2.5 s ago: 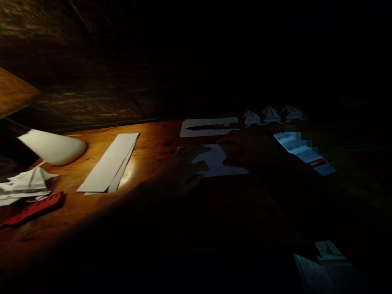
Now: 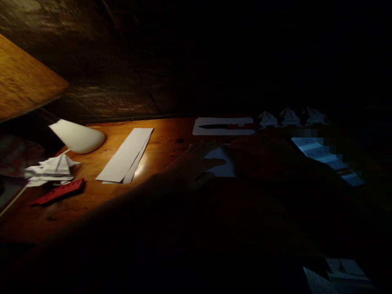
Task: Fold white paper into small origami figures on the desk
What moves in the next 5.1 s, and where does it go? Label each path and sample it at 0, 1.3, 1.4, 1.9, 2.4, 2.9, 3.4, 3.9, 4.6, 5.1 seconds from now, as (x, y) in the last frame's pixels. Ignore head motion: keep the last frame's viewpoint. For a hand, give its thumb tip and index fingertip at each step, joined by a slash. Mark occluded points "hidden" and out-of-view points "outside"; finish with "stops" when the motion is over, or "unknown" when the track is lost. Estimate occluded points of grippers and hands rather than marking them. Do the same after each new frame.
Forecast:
left hand: (211, 173)/(226, 164) (212, 174)/(227, 173) (212, 174)/(228, 175) (212, 174)/(227, 176) (214, 174)/(227, 176) (215, 177)/(228, 176) (212, 174)/(228, 176) (212, 174)/(228, 176) stops

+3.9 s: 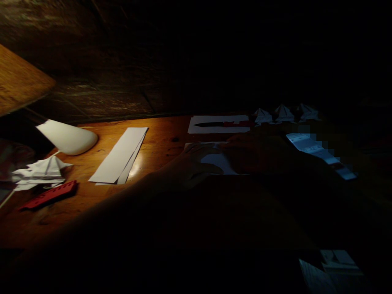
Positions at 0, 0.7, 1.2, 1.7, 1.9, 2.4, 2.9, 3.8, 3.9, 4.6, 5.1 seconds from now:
right hand: (237, 170)/(221, 147) (238, 171)/(223, 147) (237, 171)/(223, 148) (236, 172)/(221, 148) (237, 168)/(223, 147) (246, 156)/(239, 139) (246, 155)/(240, 141) (247, 155)/(243, 144) (246, 154)/(243, 144) (247, 154)/(246, 143) (247, 154)/(247, 144)

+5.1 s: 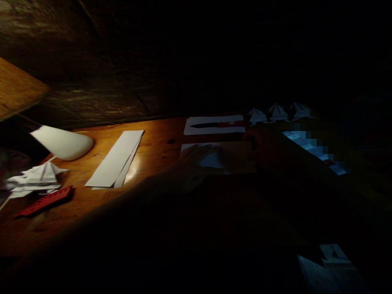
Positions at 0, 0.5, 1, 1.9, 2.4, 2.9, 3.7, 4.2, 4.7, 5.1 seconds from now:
left hand: (199, 172)/(225, 171) (200, 174)/(220, 174) (198, 171)/(212, 159) (191, 167)/(204, 164) (195, 167)/(207, 160) (197, 168)/(210, 158) (197, 168)/(211, 159) (197, 168)/(211, 159) (197, 167)/(209, 158) (207, 175)/(216, 157)
right hand: (243, 154)/(242, 144) (226, 166)/(215, 146) (225, 174)/(214, 149) (225, 174)/(214, 155) (226, 171)/(213, 155) (226, 171)/(213, 154) (227, 173)/(213, 154) (226, 171)/(213, 155) (224, 171)/(210, 159) (230, 173)/(214, 160)

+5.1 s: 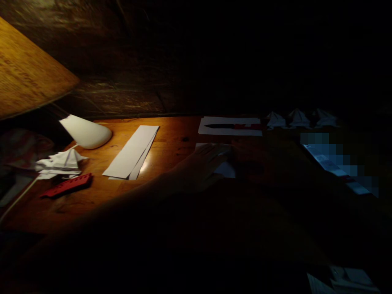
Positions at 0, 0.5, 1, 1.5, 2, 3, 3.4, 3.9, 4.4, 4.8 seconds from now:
left hand: (220, 176)/(230, 158) (220, 176)/(229, 173) (219, 175)/(225, 173) (217, 174)/(228, 169) (218, 173)/(227, 170) (214, 170)/(225, 166) (213, 170)/(225, 165) (221, 170)/(234, 155) stops
right hand: (243, 176)/(228, 161) (242, 174)/(231, 170) (244, 174)/(234, 175) (242, 175)/(232, 175) (242, 176)/(234, 175) (244, 171)/(231, 162) (245, 172)/(231, 154) (247, 170)/(232, 149) stops

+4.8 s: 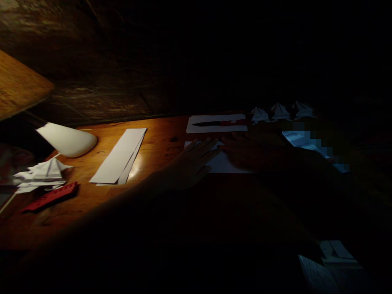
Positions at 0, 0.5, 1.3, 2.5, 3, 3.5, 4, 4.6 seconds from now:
left hand: (209, 167)/(222, 150) (210, 167)/(221, 151) (210, 170)/(218, 152) (208, 168)/(221, 151) (208, 168)/(218, 147) (207, 168)/(218, 147) (207, 168)/(218, 146) (208, 165)/(215, 144)
right hand: (235, 165)/(221, 147) (236, 164)/(220, 148) (215, 168)/(211, 140) (214, 165)/(237, 140) (209, 173)/(219, 142) (209, 172)/(219, 142) (210, 171)/(217, 141) (208, 173)/(214, 143)

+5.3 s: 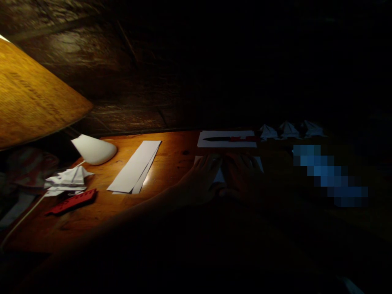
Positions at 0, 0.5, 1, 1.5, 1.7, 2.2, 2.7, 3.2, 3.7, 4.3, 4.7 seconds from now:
right hand: (217, 190)/(223, 160) (216, 190)/(224, 160) (216, 188)/(224, 158) (216, 184)/(225, 159) (217, 184)/(225, 159) (217, 182)/(225, 159) (217, 181)/(230, 159) (219, 180)/(230, 157) (219, 179)/(229, 160) (233, 170)/(244, 161) (236, 174)/(253, 162)

